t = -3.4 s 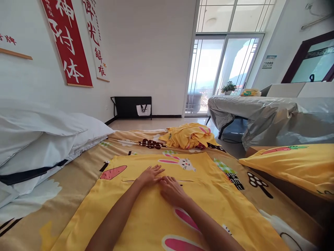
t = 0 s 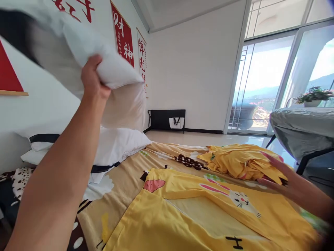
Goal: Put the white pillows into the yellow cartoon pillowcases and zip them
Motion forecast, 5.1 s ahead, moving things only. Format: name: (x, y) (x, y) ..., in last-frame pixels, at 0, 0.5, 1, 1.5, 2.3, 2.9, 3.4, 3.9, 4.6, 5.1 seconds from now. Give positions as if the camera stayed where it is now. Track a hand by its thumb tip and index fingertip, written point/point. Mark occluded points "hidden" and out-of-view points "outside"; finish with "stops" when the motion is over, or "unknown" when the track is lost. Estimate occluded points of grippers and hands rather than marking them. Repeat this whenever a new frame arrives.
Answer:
white pillow: (89, 63) (300, 68) outside (317, 208) (302, 218) (308, 216) outside (274, 225) (307, 243) (303, 240)
yellow cartoon pillowcase: (201, 220) (201, 220) (201, 220) (201, 220) (201, 220) (201, 220) (202, 229) (172, 233) stops
left hand: (81, 67)/(99, 83) (129, 54)/(145, 80) (174, 170)/(192, 186) (207, 178)/(202, 168) (217, 208)/(212, 192) (205, 184)/(207, 185) (214, 243)/(216, 229) (203, 234)/(201, 244) (176, 197)/(179, 199) (179, 192)/(181, 191)

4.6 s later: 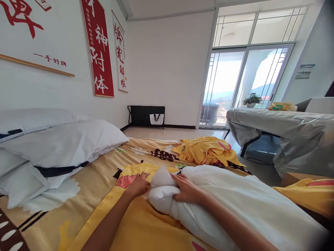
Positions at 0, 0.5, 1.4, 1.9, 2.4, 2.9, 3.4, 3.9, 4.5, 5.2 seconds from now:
white pillow: (230, 204) (228, 202) (220, 197) (225, 198) (229, 199) (231, 215) (232, 203) (232, 208) (230, 205) hidden
yellow cartoon pillowcase: (146, 223) (144, 222) (152, 231) (152, 230) (154, 227) (147, 242) (164, 237) (159, 238) (150, 228) (154, 236)
left hand: (147, 189)/(150, 189) (151, 183)/(153, 182) (150, 170)/(152, 170) (152, 170)/(154, 169) (151, 172)/(154, 171) (147, 189)/(149, 182) (156, 221)/(153, 222) (161, 209)/(156, 217) (176, 226)/(172, 225) (168, 220)/(175, 211)
right hand: (174, 199)/(165, 177) (165, 201)/(160, 194) (159, 193)/(156, 184) (156, 193)/(155, 180) (158, 188)/(158, 177) (165, 209)/(158, 195) (170, 175)/(170, 173) (181, 232)/(167, 206) (166, 200)/(162, 199) unknown

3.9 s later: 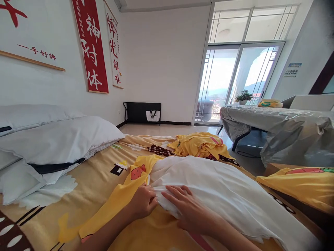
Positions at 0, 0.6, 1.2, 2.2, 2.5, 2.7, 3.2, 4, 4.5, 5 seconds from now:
white pillow: (219, 194) (218, 192) hidden (215, 200) (210, 200) (210, 201) (210, 203) (216, 208) (219, 205) (216, 202)
yellow cartoon pillowcase: (154, 223) (146, 215) (150, 221) (148, 212) (149, 218) (147, 213) (156, 209) (153, 206) (166, 210) (165, 212)
left hand: (156, 198)/(152, 205) (170, 211)/(166, 210) (162, 207)/(169, 199) (167, 222)/(170, 227) (109, 225)/(110, 220) (113, 212)/(113, 212) (140, 211)/(141, 207) (134, 179)/(137, 179) (128, 189)/(130, 187) (124, 191)/(131, 184)
right hand: (174, 217)/(161, 196) (161, 190)/(158, 189) unknown

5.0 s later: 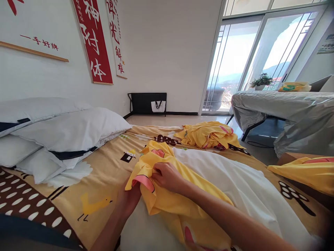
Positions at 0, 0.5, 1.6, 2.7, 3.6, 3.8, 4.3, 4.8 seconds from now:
yellow cartoon pillowcase: (175, 195) (173, 195) (180, 192) (180, 188) (178, 197) (175, 197) (174, 199) (177, 199)
left hand: (136, 176)/(141, 170) (143, 184)/(141, 176) (143, 175)/(143, 170) (145, 175)/(144, 173) (145, 172)/(146, 163) (147, 182)/(146, 168) (150, 183)/(149, 186) (146, 195)/(146, 200)
right hand: (155, 175)/(159, 178) (153, 173)/(157, 177) (158, 170)/(154, 171) (159, 192)/(161, 191) (168, 179)/(165, 186) (149, 169)/(144, 169) (155, 170)/(153, 173) (155, 167)/(157, 171)

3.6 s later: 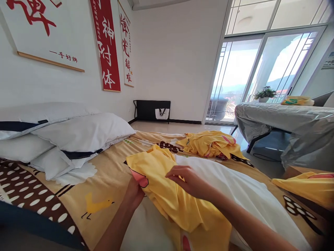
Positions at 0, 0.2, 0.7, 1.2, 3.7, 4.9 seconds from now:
yellow cartoon pillowcase: (177, 199) (174, 199) (174, 200) (176, 200) (178, 189) (176, 199)
left hand: (148, 173)/(149, 166) (150, 183)/(149, 170) (152, 183)/(151, 187) (148, 194)/(147, 200) unknown
right hand: (169, 181)/(166, 187) (152, 171)/(147, 170) (157, 172)/(156, 174) (157, 169)/(159, 174) (192, 166)/(196, 173) (150, 180)/(156, 181)

